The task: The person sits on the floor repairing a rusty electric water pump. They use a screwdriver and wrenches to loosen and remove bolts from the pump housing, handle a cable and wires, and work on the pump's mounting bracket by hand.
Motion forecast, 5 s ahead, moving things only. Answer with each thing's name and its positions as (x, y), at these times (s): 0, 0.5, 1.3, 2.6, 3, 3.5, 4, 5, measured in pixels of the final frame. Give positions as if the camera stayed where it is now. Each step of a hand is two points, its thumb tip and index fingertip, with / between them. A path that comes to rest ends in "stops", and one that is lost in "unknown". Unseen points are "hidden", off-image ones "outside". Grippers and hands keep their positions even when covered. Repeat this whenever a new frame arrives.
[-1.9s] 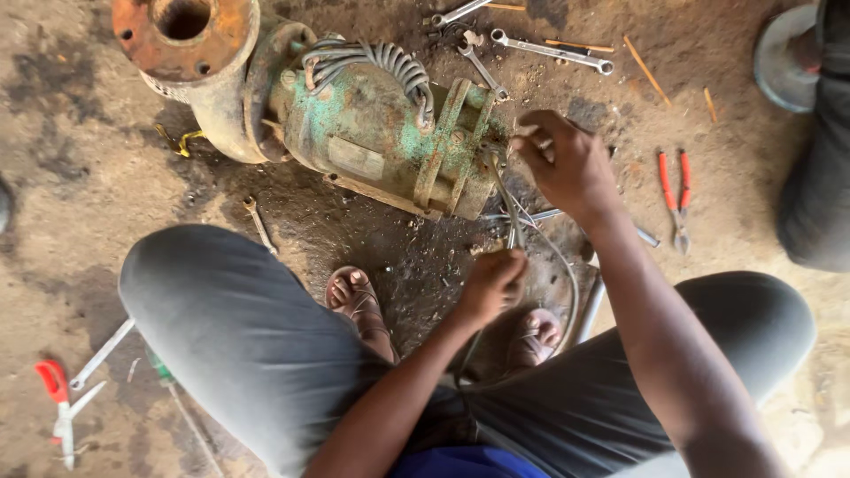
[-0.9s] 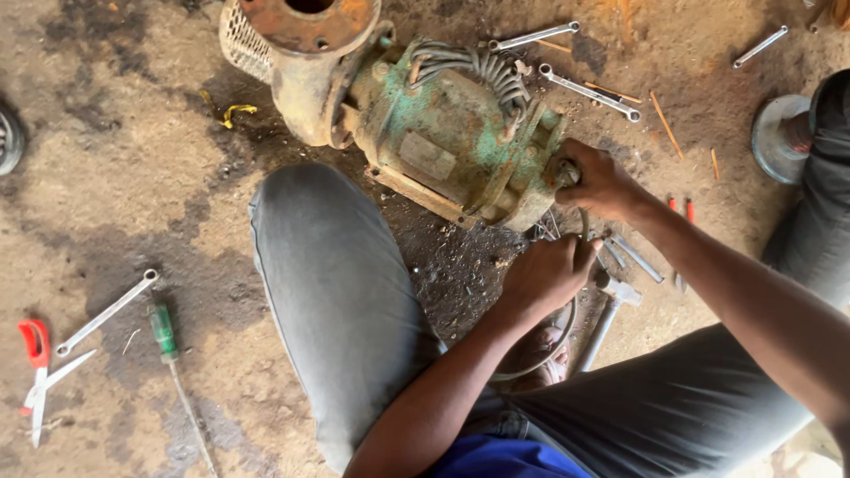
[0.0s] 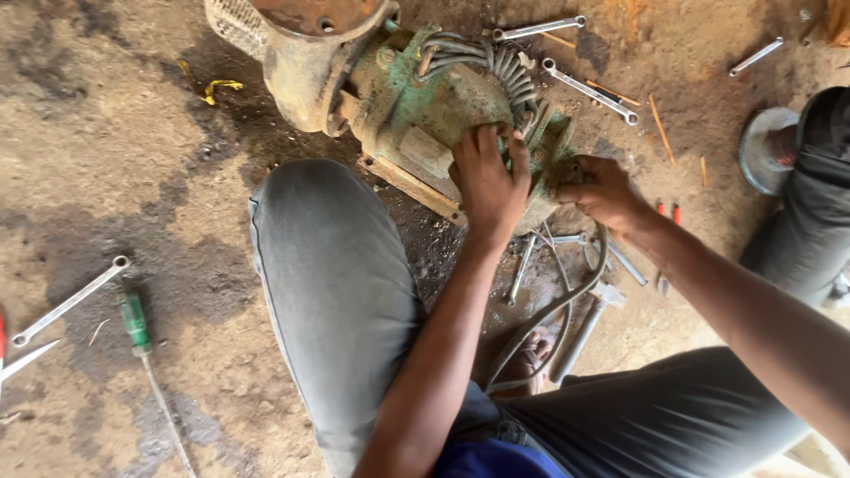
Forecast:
grey power cable: (511, 345) (511, 345) (503, 371) (591, 348) (571, 351) (583, 356) (568, 351) (557, 352)
metal cable gland collar: (568, 177) (572, 194) hidden (547, 238) hidden hidden hidden (519, 289)
left hand: (514, 132)/(501, 129) (513, 138)/(505, 133) (556, 176)/(513, 147) (581, 275)/(589, 273) (567, 267)/(560, 276) (552, 283)/(546, 300) (525, 288)/(508, 312) (541, 294)/(523, 296)
right hand: (554, 197)/(553, 184) (560, 221)/(560, 199) (491, 366)/(501, 289) (565, 218)/(562, 237) (550, 222)/(543, 236) (548, 219)/(547, 232) (542, 213)/(533, 240) outside

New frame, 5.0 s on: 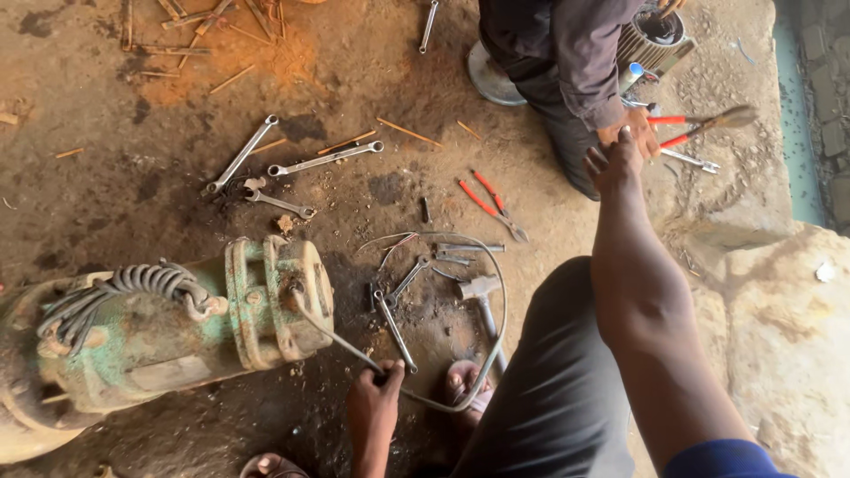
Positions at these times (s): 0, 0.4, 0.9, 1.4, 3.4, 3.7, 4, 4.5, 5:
grey power cable: (445, 408) (443, 418) (445, 422) (460, 412) (440, 419) (386, 443) (346, 473) (322, 437) (311, 440)
green-handled screwdriver: hidden hidden hidden hidden hidden hidden (379, 266) (377, 310) (369, 307)
metal cable gland collar: (382, 376) (389, 380) (395, 381) (403, 374) (391, 381) hidden hidden hidden (190, 410)
left hand: (400, 364)/(395, 374) (409, 374)/(405, 380) (416, 375)/(408, 393) (419, 365)/(410, 377) (378, 346)/(359, 338) (291, 325)/(291, 341) (274, 312)/(240, 288) (262, 294)/(257, 292) (265, 284)/(265, 290)
right hand: (631, 114)/(610, 130) (609, 104)/(589, 123) (592, 105)/(574, 122) (583, 116)/(576, 127) unknown

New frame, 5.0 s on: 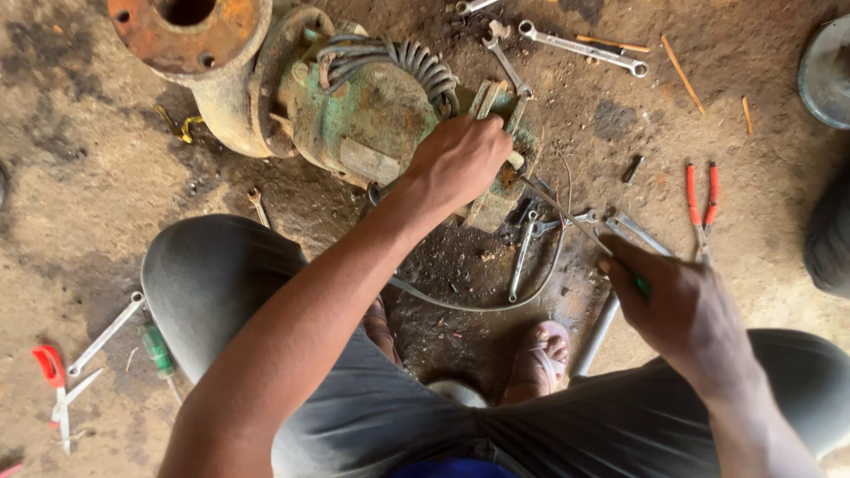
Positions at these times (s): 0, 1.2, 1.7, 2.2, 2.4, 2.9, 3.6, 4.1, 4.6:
green-handled screwdriver: (595, 240) (557, 247) (548, 245) (522, 242) (518, 243) (526, 251) (546, 256) (559, 229) (530, 252)
left hand: (484, 141)/(477, 145) (505, 170)/(484, 169) (506, 169)/(487, 167) (504, 168)/(488, 141) (503, 162)/(495, 149) (512, 173)/(507, 158) (503, 167)/(499, 160) (532, 139)/(520, 138) (498, 175)/(501, 152)
right hand: (602, 266)/(601, 244) (564, 286)/(561, 241) (552, 288)/(551, 244) (517, 275)/(528, 240) (508, 272)/(526, 235) (518, 286)/(532, 245) (551, 294)/(554, 253) (568, 269)/(556, 230) (537, 282)/(537, 245)

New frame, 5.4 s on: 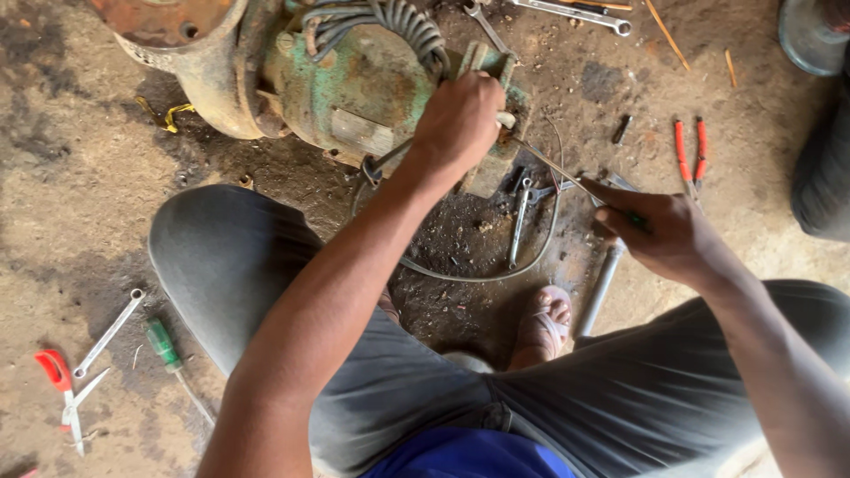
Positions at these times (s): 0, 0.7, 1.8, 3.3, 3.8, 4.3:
grey power cable: (425, 272) (423, 267) (422, 278) (567, 171) (562, 173) (556, 203)
green-handled screwdriver: (584, 189) (557, 207) (522, 202) (551, 204) (526, 212) (491, 197)
left hand: (479, 101)/(483, 103) (482, 99)/(489, 99) (501, 80)/(503, 89) (618, 169)/(587, 165) (616, 183)/(583, 171) (586, 236)/(587, 221)
right hand: (600, 214)/(582, 184) (566, 235)/(560, 203) (523, 237)/(528, 199) (572, 257)/(561, 243) (524, 245)/(528, 197) (463, 220)/(476, 195)

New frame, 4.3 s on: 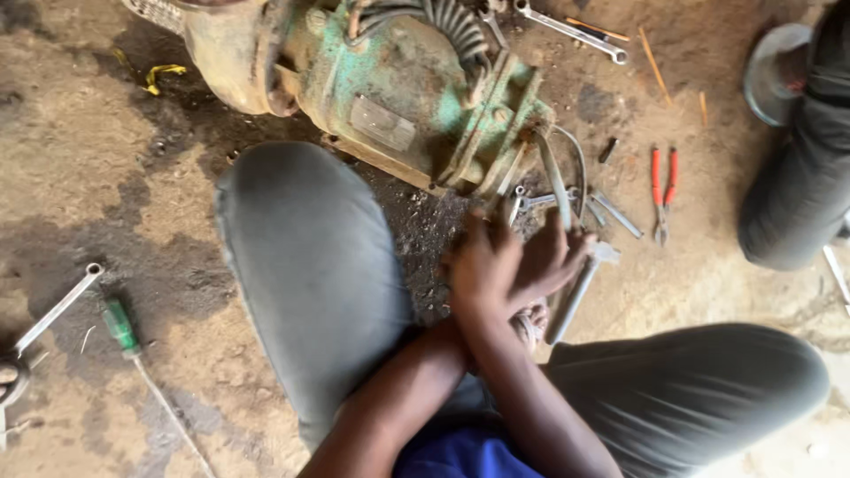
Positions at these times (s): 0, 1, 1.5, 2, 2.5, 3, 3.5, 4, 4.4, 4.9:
grey power cable: (564, 219) (552, 232) (549, 220) (546, 245) (546, 245) (550, 260) (511, 256) (512, 249) (514, 256) (495, 265)
green-handled screwdriver: (499, 206) (532, 225) (525, 211) (509, 201) (521, 170) (605, 211) (608, 199) (597, 203) (556, 216) (523, 222)
left hand: (576, 251)/(577, 236) (536, 185)/(521, 215) (531, 173)/(522, 205) (509, 195)/(487, 212) (518, 183)/(489, 191) (552, 162)/(542, 196) (511, 159)/(491, 158) (522, 150)/(504, 121) (529, 150)/(510, 121) (519, 158)/(501, 123)
right hand: (472, 225)/(484, 202) (523, 233)/(521, 219) (540, 218)/(531, 236) (501, 241)/(479, 244) (512, 199)/(495, 210) (606, 237)/(603, 218) (624, 221)/(616, 198) (621, 227)/(612, 211) (579, 237)/(561, 221) (520, 246)/(530, 219)

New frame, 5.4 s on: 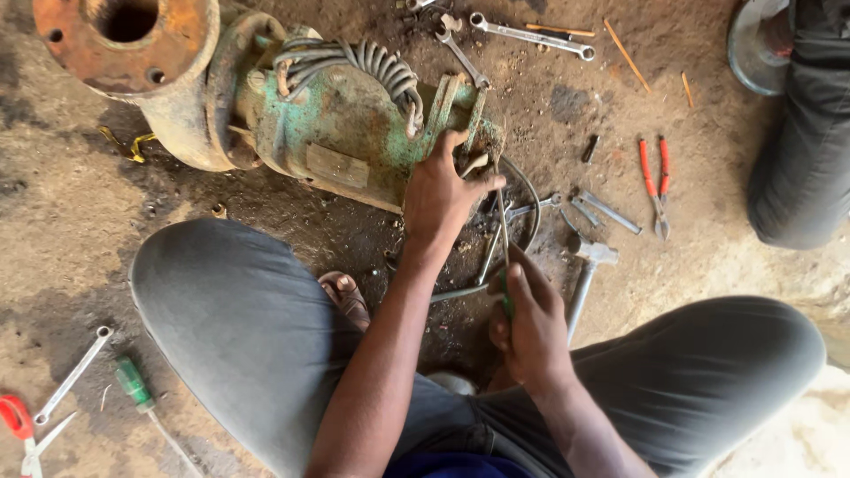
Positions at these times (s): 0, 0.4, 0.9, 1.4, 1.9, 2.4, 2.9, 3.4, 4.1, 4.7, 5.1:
grey power cable: (454, 293) (455, 287) (456, 286) (459, 302) (463, 304) (464, 299) (468, 297) (468, 291) (472, 293) (461, 289) (459, 277)
green-handled screwdriver: (506, 248) (520, 232) (518, 237) (518, 227) (520, 207) (533, 218) (559, 204) (555, 200) (577, 133) (548, 172) (566, 138)
left hand: (505, 182)/(463, 138) (494, 168)/(460, 138) (490, 169)/(460, 137) (492, 169)/(456, 133) (497, 174)/(456, 135) (487, 165)/(452, 136) (500, 171)/(452, 136) (499, 162)/(453, 140) (491, 160)/(455, 143) (500, 167)/(457, 140) (500, 167)/(461, 140)
right hand: (516, 274)/(509, 250) (524, 267)/(525, 232) (526, 274)/(522, 244) (524, 260)/(524, 225) (534, 237)/(519, 208) (548, 245)/(534, 223) (576, 234)/(564, 204) (566, 227)/(551, 201) (601, 135)/(602, 144) (561, 177)/(560, 183) (602, 157)/(605, 148)

